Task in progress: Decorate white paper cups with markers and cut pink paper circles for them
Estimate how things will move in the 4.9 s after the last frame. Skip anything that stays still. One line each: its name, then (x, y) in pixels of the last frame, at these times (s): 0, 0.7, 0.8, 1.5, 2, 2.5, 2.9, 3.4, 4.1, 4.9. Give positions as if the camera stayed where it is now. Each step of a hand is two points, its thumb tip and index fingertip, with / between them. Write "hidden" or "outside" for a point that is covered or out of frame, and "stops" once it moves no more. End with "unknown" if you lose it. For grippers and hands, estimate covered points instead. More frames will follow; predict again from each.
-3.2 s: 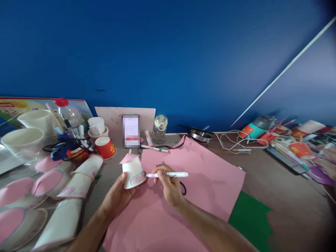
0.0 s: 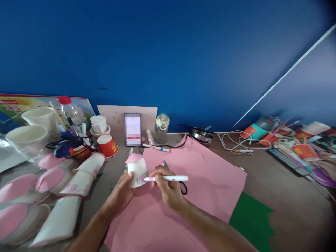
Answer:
white marker with pink tip: (166, 178) (165, 180) (165, 181) (173, 175) (173, 171) (173, 173) (172, 174) (169, 176) (168, 178) (172, 175)
right hand: (157, 174)/(150, 181) (156, 176)/(149, 183) (155, 176)/(149, 182) (167, 169)/(160, 166) (167, 163)/(160, 157) (166, 167)/(161, 157) (169, 168)/(155, 171) (162, 171)/(156, 175) (161, 173)/(155, 175) (165, 170)/(159, 173)

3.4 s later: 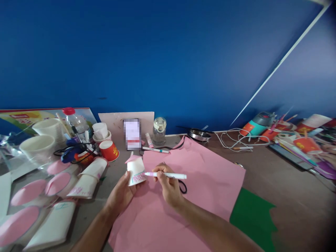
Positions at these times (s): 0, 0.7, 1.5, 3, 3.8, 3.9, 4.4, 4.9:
white paper cup with pink top and teal markings: (54, 224) (54, 224) (54, 224) (54, 224) (54, 224) (54, 224) (54, 224) (62, 229)
left hand: (130, 169)/(140, 168) (131, 170)/(142, 167) (132, 171)/(141, 170) outside unknown

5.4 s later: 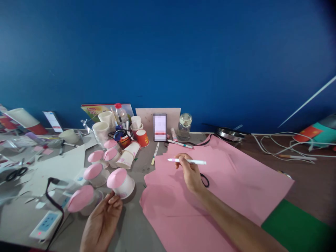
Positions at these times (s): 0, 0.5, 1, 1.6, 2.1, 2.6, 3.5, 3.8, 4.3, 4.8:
white paper cup with pink top and teal markings: (121, 183) (117, 180) (117, 181) (119, 179) (113, 178) (76, 192) (77, 192) (79, 192) (79, 192) hidden
white marker with pink tip: (187, 161) (187, 161) (186, 163) (186, 162) (186, 162) (184, 163) (185, 163) (185, 162) (189, 162) (175, 168)
left hand: (112, 195)/(108, 194) (113, 194)/(111, 188) (135, 201)/(134, 193) (123, 182)/(113, 164) (110, 176)/(105, 160) (75, 187)/(71, 173) (86, 191)/(84, 172) (150, 188)/(155, 179) (158, 168)/(160, 165) (155, 168)/(156, 160)
right hand: (180, 156)/(176, 161) (180, 156)/(176, 161) (179, 157)/(175, 162) (179, 157)/(175, 162) (179, 156)/(175, 162) (178, 158)/(174, 163) (177, 158)/(173, 163) (179, 157)/(175, 161) (182, 155)/(179, 149) (171, 167)/(166, 160)

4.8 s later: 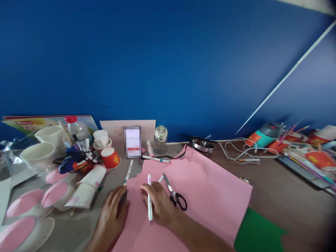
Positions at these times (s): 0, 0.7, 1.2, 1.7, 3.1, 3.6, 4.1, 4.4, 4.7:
white marker with pink tip: (150, 198) (147, 193) (147, 199) (146, 199) (147, 206) (149, 203) (150, 203) (148, 205) (148, 207)
small white marker cap: (161, 178) (161, 178) (161, 178) (161, 178) (142, 170) (145, 171) (147, 172) (147, 174) (147, 178)
left hand: (127, 199)/(128, 188) (121, 198)/(122, 188) (120, 176)/(119, 169) (137, 163)/(138, 162) (140, 168)/(143, 169) (145, 170)/(146, 170) (147, 172)/(147, 171) (148, 173)/(149, 173) (146, 176)/(149, 177)
right hand: (145, 198)/(139, 189) (144, 199)/(136, 191) (144, 200)/(137, 192) (144, 202)/(137, 191) (136, 211)/(133, 190) (138, 205)/(134, 189) (142, 197)/(139, 195) (143, 198)/(144, 200) (143, 200)/(141, 200)

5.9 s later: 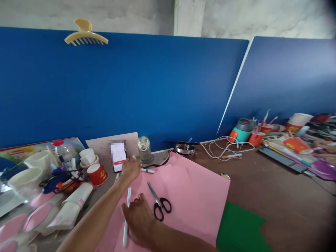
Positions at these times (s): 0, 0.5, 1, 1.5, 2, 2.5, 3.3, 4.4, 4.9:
white marker with pink tip: (127, 218) (127, 216) (128, 217) (127, 217) (129, 212) (130, 213) (132, 210) (126, 213) (127, 213)
small white marker cap: (129, 193) (130, 192) (131, 193) (132, 191) (132, 188) (133, 187) (135, 185) (129, 187) (130, 188)
pink and white glue stick: hidden (136, 164) (104, 178) (60, 187) (59, 180) (87, 181) (118, 181) (138, 160) (139, 161)
left hand: (141, 164)/(140, 161) (137, 162)/(137, 160) (108, 187)/(106, 183) (82, 185)/(75, 180) (77, 182)/(74, 183) unknown
right hand: (129, 225)/(126, 212) (128, 223)/(127, 212) (126, 220)/(127, 213) (127, 219)/(123, 205) (130, 216)/(121, 199) (130, 213)/(123, 199) (130, 207)/(123, 198) (123, 215)/(122, 205) (124, 215)/(122, 205)

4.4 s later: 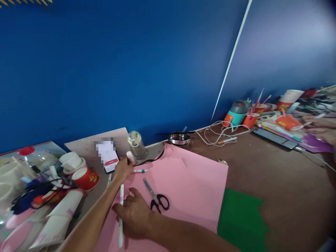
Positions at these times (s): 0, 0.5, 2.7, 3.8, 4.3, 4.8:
white marker with pink tip: (121, 217) (122, 217) (128, 209) (131, 195) stops
small white marker cap: (122, 189) (122, 190) (131, 184) (139, 174) stops
white pen with yellowish end: (109, 181) (109, 181) hidden (133, 179) (133, 183) (133, 183)
left hand: (133, 162)/(131, 161) (119, 165)/(119, 163) unknown
right hand: (118, 220)/(116, 209) (119, 220)/(116, 210) (126, 210)/(120, 198) (134, 201)/(128, 180) (133, 206)/(123, 188) (130, 208)/(123, 191)

